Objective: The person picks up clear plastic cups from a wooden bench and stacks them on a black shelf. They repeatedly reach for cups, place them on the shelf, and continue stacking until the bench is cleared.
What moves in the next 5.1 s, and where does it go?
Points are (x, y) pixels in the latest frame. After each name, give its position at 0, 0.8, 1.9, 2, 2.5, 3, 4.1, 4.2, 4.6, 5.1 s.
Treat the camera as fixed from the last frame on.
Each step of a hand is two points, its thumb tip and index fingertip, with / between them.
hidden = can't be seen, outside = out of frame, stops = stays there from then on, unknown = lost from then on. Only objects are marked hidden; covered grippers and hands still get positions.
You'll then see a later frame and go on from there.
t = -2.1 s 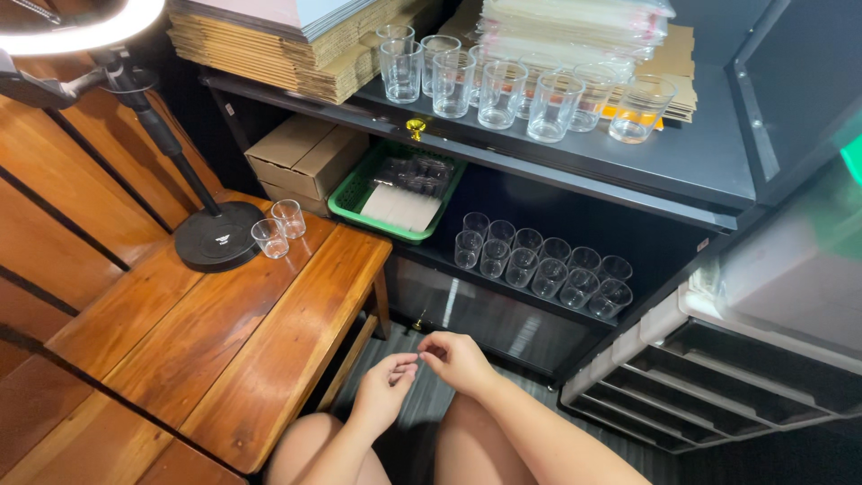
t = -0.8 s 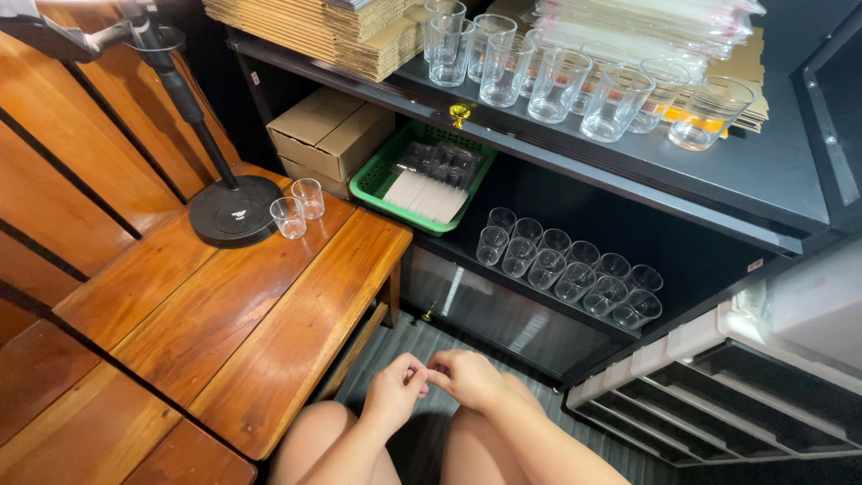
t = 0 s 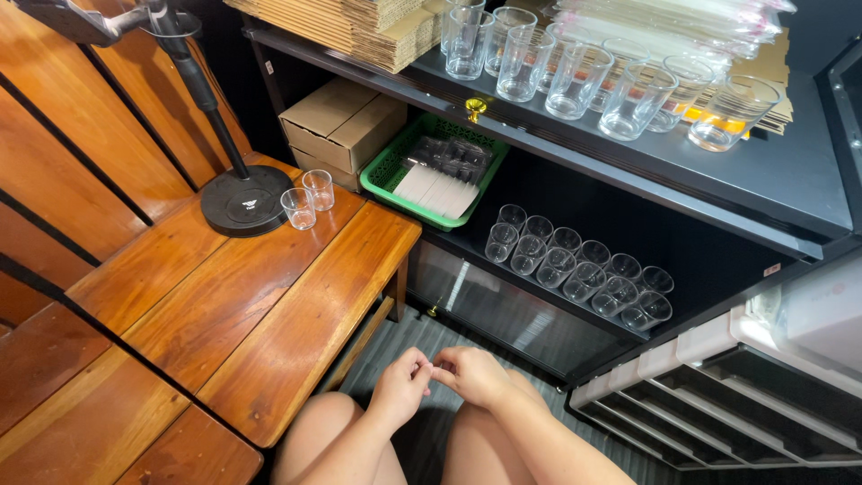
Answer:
small clear cup: (299, 209) (299, 209) (299, 209) (299, 209) (296, 207) (306, 221) (661, 153) (683, 143) (702, 119) (699, 119)
left hand: (429, 368)/(426, 374) (431, 366)/(426, 376) (361, 270)/(360, 273) (343, 255)/(343, 257) (285, 223)/(273, 209) (311, 232)/(295, 222) (640, 196)/(638, 144) (663, 184)/(653, 135) (688, 166)/(673, 114) (684, 171)/(673, 124)
right hand: (426, 371)/(435, 371) (427, 372)/(436, 371) (362, 280)/(358, 268) (344, 263)/(339, 252) (292, 234)/(313, 205) (311, 238)/(321, 214) (640, 182)/(691, 145) (660, 170)/(710, 141) (682, 145)/(728, 119) (681, 142)/(726, 117)

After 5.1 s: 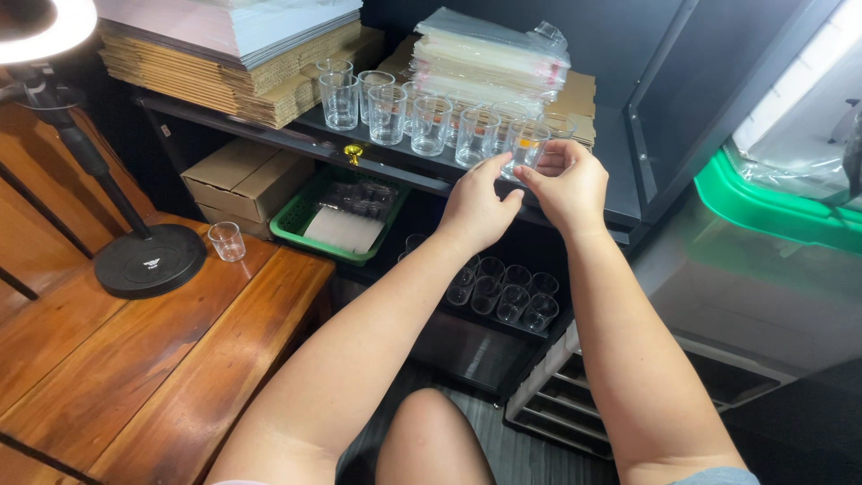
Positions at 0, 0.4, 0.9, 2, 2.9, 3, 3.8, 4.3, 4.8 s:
left hand: (518, 191)/(507, 156) (513, 209)/(506, 170) (420, 323)/(417, 289) (357, 392)/(357, 396) (353, 394)/(351, 402) stops
right hand: (516, 169)/(546, 148) (530, 171)/(560, 153) (418, 295)/(416, 284) (354, 393)/(362, 395) (348, 397)/(361, 398) stops

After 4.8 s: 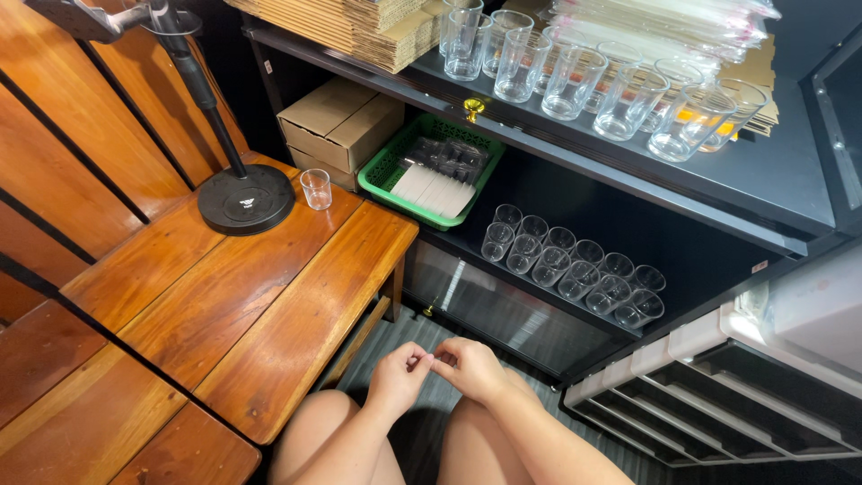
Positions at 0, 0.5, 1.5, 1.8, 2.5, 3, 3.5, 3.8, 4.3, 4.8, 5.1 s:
small clear cup: (317, 189) (317, 189) (317, 189) (317, 189) (317, 189) (317, 189) (317, 189) (317, 189) (315, 187) (327, 196) (370, 214)
left hand: (429, 358)/(426, 366) (430, 359)/(426, 365) (429, 360)/(426, 366) (428, 360)/(426, 365) (430, 359)/(428, 363) (423, 345)/(425, 348) (365, 274)/(370, 281) (322, 229)/(325, 229) (313, 201)/(296, 188) (329, 214)/(315, 193) (371, 234)/(356, 207)
right hand: (427, 362)/(435, 362) (427, 362)/(435, 362) (427, 362)/(437, 363) (426, 363)/(437, 364) (426, 362)/(438, 363) (423, 347)/(429, 350) (366, 281)/(371, 277) (337, 232)/(344, 229) (321, 209)/(335, 179) (327, 213)/(339, 191) (368, 234)/(385, 206)

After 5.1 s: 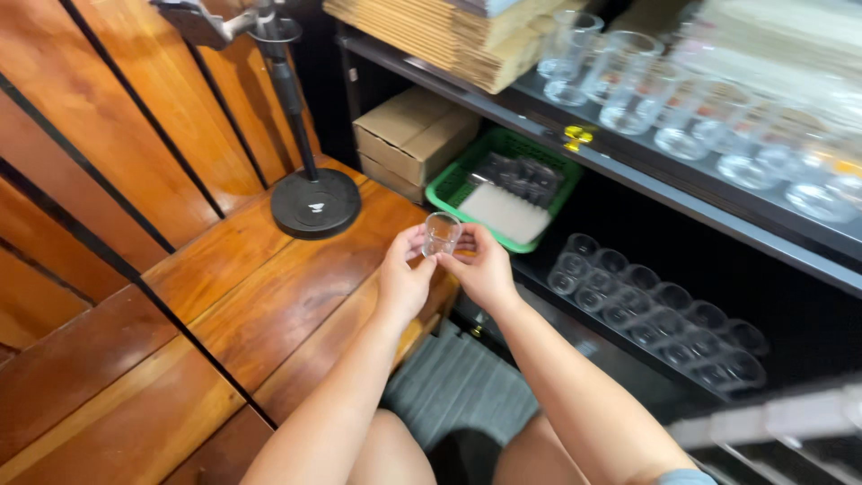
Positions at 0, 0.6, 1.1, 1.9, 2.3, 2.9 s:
small clear cup: (440, 236) (720, 283) outside outside outside outside
left hand: (437, 256)/(424, 226) (687, 317)/(692, 256) outside outside outside (676, 373)/(681, 343)
right hand: (436, 257)/(455, 229) (693, 308)/(738, 274) outside outside outside (741, 336)/(754, 322)

